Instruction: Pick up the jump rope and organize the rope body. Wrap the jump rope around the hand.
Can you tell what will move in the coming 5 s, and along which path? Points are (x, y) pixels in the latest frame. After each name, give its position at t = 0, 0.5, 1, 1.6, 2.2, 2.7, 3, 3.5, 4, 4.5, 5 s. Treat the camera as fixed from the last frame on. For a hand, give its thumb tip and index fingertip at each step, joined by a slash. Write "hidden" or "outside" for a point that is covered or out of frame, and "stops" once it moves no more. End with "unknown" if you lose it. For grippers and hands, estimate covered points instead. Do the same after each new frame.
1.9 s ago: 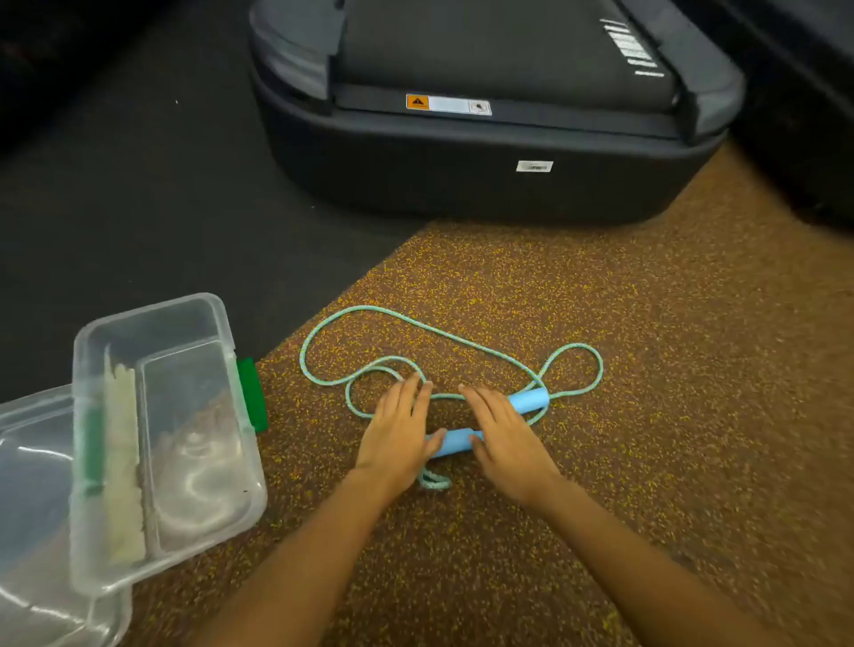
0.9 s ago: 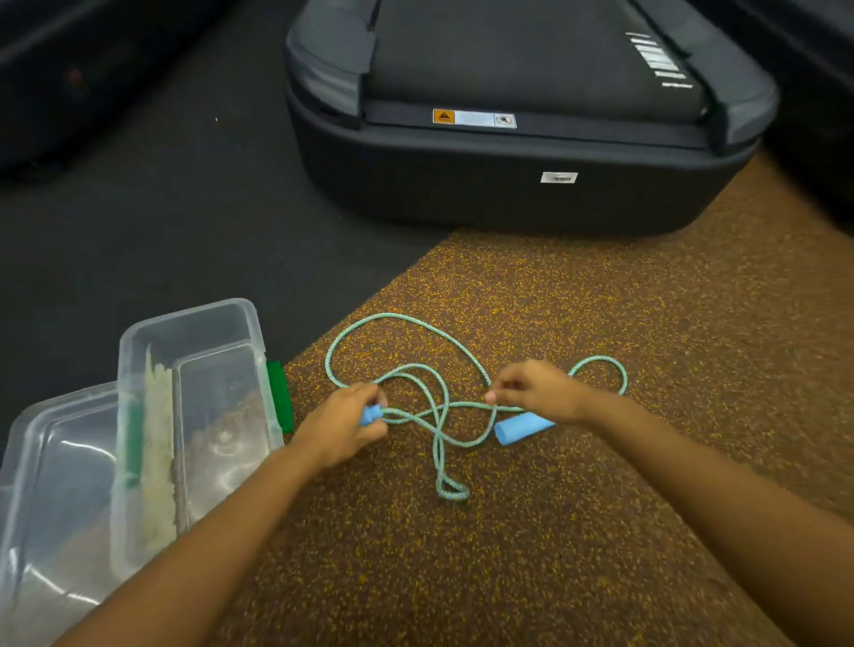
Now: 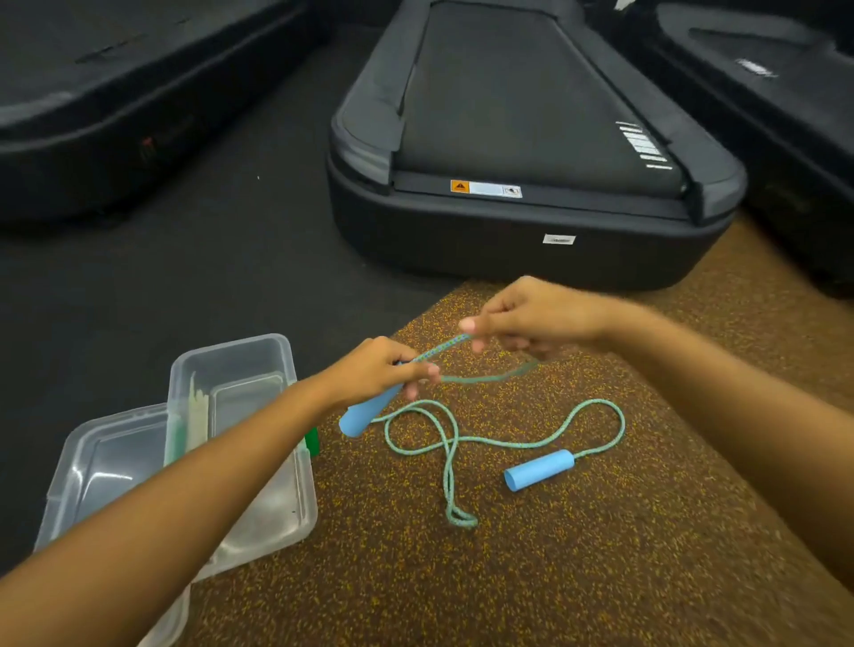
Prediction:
green jump rope with blue handles: (451, 438) (451, 400) (456, 398) (440, 378) (442, 384) (441, 385) (449, 387) (441, 376) (439, 361) (445, 320) (440, 364)
left hand: (441, 368)/(432, 392) (419, 329)/(440, 323) (452, 279)/(473, 308) (439, 252)/(479, 282) (446, 232)/(486, 281) (437, 236)/(482, 265) (409, 191)/(453, 194) (356, 177)/(397, 178) (423, 216)/(477, 253) (445, 225)/(493, 273) (384, 183)/(437, 193)
right hand: (457, 324)/(473, 351) (496, 237)/(500, 263) (486, 246)/(486, 268) (467, 208)/(464, 240) (483, 189)/(470, 218) (469, 198)/(458, 227) (439, 246)/(433, 277) (401, 301)/(425, 323) (411, 253)/(432, 256) (433, 236)/(448, 247) (440, 270)/(426, 297)

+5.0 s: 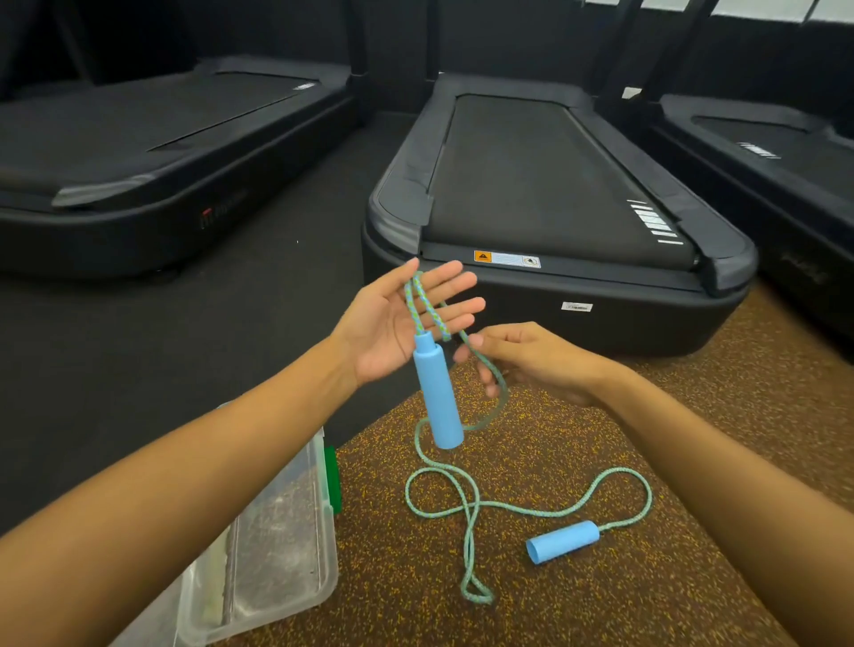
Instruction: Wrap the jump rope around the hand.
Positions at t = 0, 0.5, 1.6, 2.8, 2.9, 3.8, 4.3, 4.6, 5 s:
green jump rope with blue handles: (467, 428) (446, 373) (461, 379) (422, 332) (420, 330) (459, 376) (438, 333) (422, 310) (409, 302)
left hand: (422, 265)/(468, 274) (401, 255)/(449, 272) (453, 282)/(513, 347) (341, 221)/(427, 257) (344, 224)/(428, 264) (437, 262)/(520, 368) (382, 220)/(504, 305) (345, 213)/(463, 268) (325, 212)/(430, 266)
right hand: (469, 341)/(454, 364) (442, 385)/(453, 408) (438, 332)/(449, 331) (447, 370)/(445, 374) (438, 370)/(432, 372) (461, 310)/(460, 305) (468, 328)/(457, 346) (451, 348)/(437, 370) (432, 380)/(442, 392)

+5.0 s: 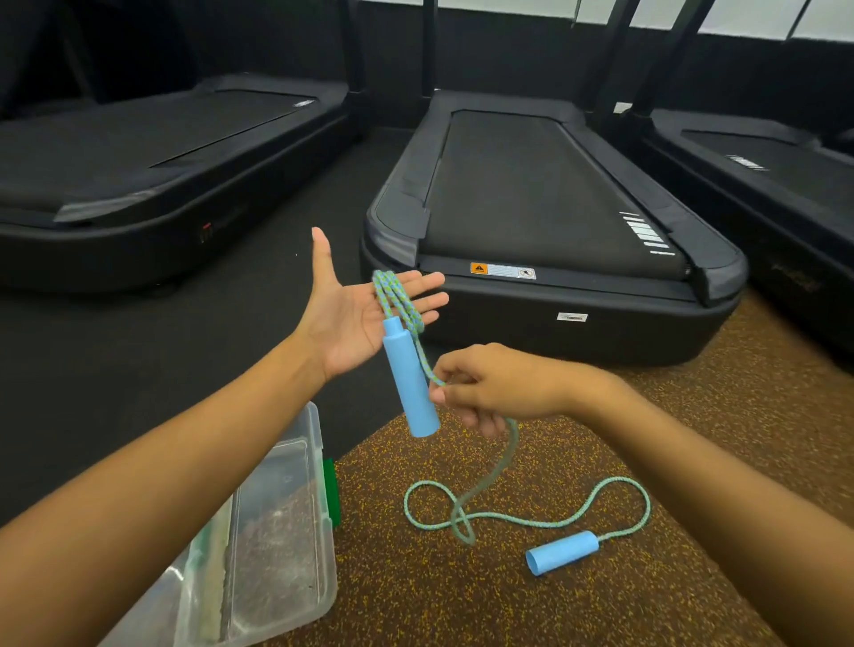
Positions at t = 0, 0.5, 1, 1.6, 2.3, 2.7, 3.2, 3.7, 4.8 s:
green jump rope with blue handles: (407, 315) (437, 363) (460, 383) (439, 321) (416, 316) (434, 343) (460, 386) (444, 342) (416, 325)
left hand: (325, 228)/(427, 279) (398, 251)/(483, 342) (427, 260)/(518, 375) (357, 229)/(487, 285) (338, 226)/(448, 283) (388, 240)/(479, 330) (438, 268)/(518, 382) (394, 233)/(508, 325) (348, 234)/(446, 299)
right hand: (429, 392)/(439, 403) (427, 347)/(438, 351) (445, 317)/(462, 309) (450, 341)/(454, 363) (423, 374)/(451, 376) (452, 352)/(461, 349) (444, 334)/(467, 324) (467, 301)/(464, 317) (423, 376)/(432, 393)

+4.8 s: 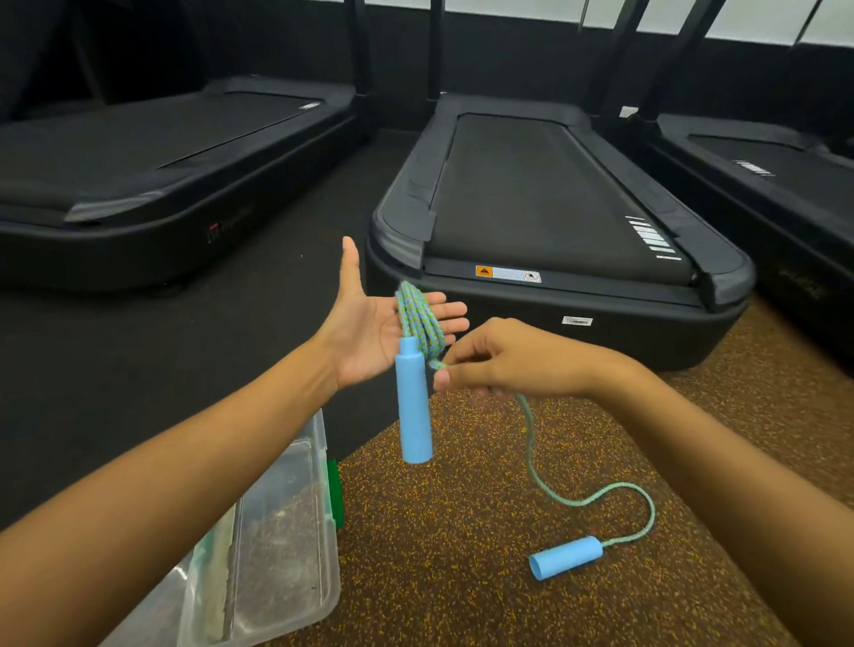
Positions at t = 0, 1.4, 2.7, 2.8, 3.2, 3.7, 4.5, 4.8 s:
green jump rope with blue handles: (423, 327) (456, 366) (424, 340) (431, 355) (457, 386) (443, 353) (404, 312) (402, 308)
left hand: (356, 236)/(452, 302) (422, 258)/(514, 362) (380, 245)/(466, 339) (402, 256)/(480, 362) (428, 273)/(506, 392) (401, 257)/(495, 337) (323, 238)/(427, 289) (320, 239)/(418, 292)
right hand: (430, 378)/(438, 395) (468, 301)/(483, 321) (439, 350)/(446, 358) (432, 359)/(446, 365) (439, 337)/(464, 339) (472, 314)/(479, 342) (435, 383)/(429, 394) (428, 397)/(436, 417)

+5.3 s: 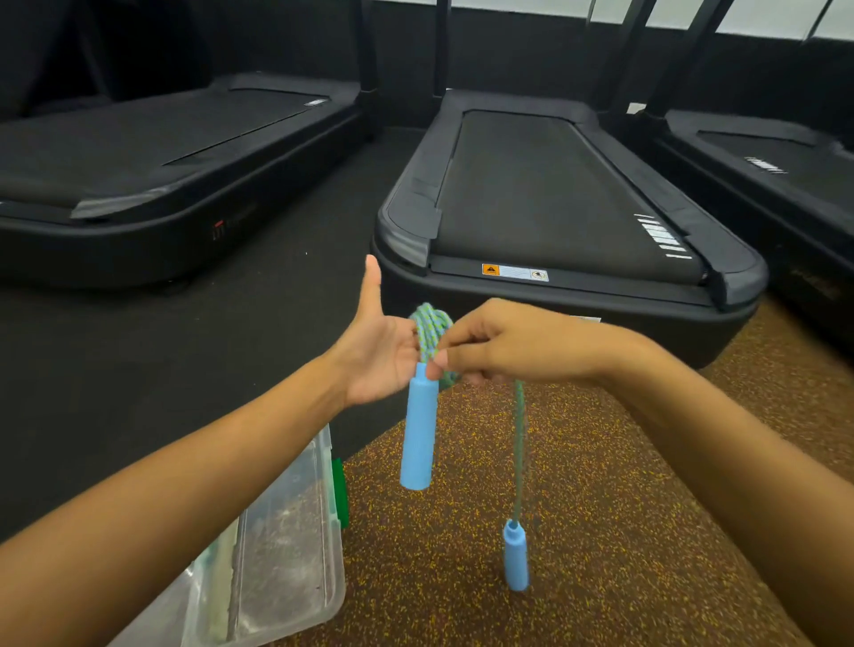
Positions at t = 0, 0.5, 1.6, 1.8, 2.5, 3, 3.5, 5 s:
green jump rope with blue handles: (431, 340) (464, 384) (427, 310) (412, 306) (450, 390) (439, 389) (426, 379) (291, 427)
left hand: (389, 258)/(469, 342) (424, 272)/(508, 383) (340, 234)/(463, 284) (326, 235)/(439, 282) (434, 286)/(492, 402) (425, 275)/(499, 396) (392, 261)/(412, 340) (297, 381)/(300, 396)
right hand: (432, 360)/(434, 379) (442, 325)/(460, 342) (455, 371)/(449, 391) (444, 404)/(443, 420) (447, 370)/(460, 364) (461, 323)/(477, 336) (455, 317)/(437, 335) (320, 384)/(317, 387)

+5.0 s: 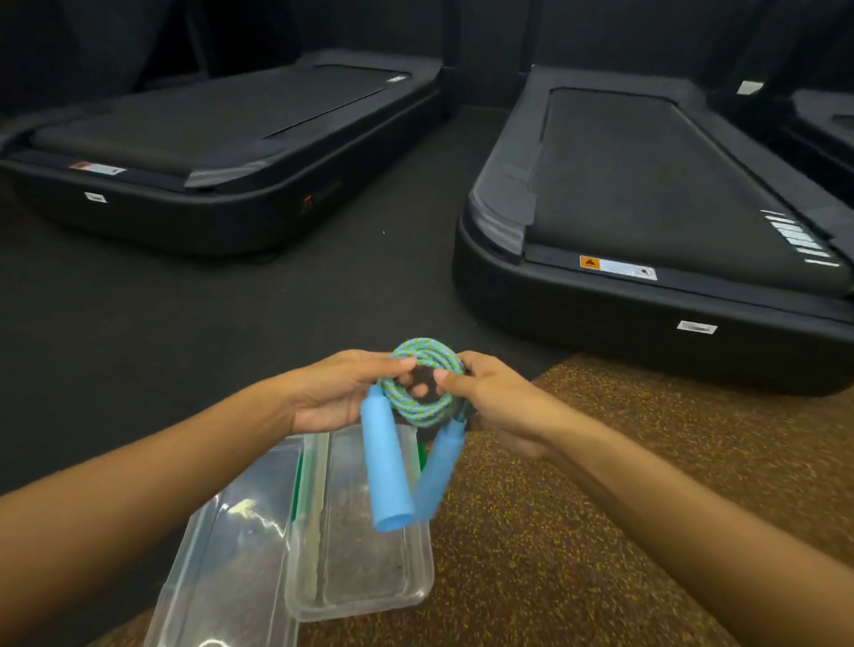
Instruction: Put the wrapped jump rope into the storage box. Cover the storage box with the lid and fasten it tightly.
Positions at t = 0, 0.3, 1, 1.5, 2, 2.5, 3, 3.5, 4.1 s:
green jump rope with blue handles: (418, 414) (355, 447) (367, 502) stops
clear plastic lid: (233, 554) (233, 554) (233, 554) (233, 554) (233, 554) (255, 560) (213, 507) (302, 399) (354, 464)
left hand: (414, 365)/(417, 381) (349, 403)/(370, 404) (352, 460)/(364, 465) (346, 461)/(355, 455) (186, 504)/(188, 484) (181, 543)/(189, 523) (147, 485)/(159, 472) (312, 423)/(300, 394) (295, 448)/(308, 436)
right hand: (433, 371)/(431, 373) (366, 406)/(357, 412) (369, 462)/(373, 465) (366, 465)/(382, 456) (246, 471)/(249, 437) (232, 535)/(290, 500) (205, 480)/(251, 450) (287, 375)/(257, 401) (382, 398)/(356, 422)

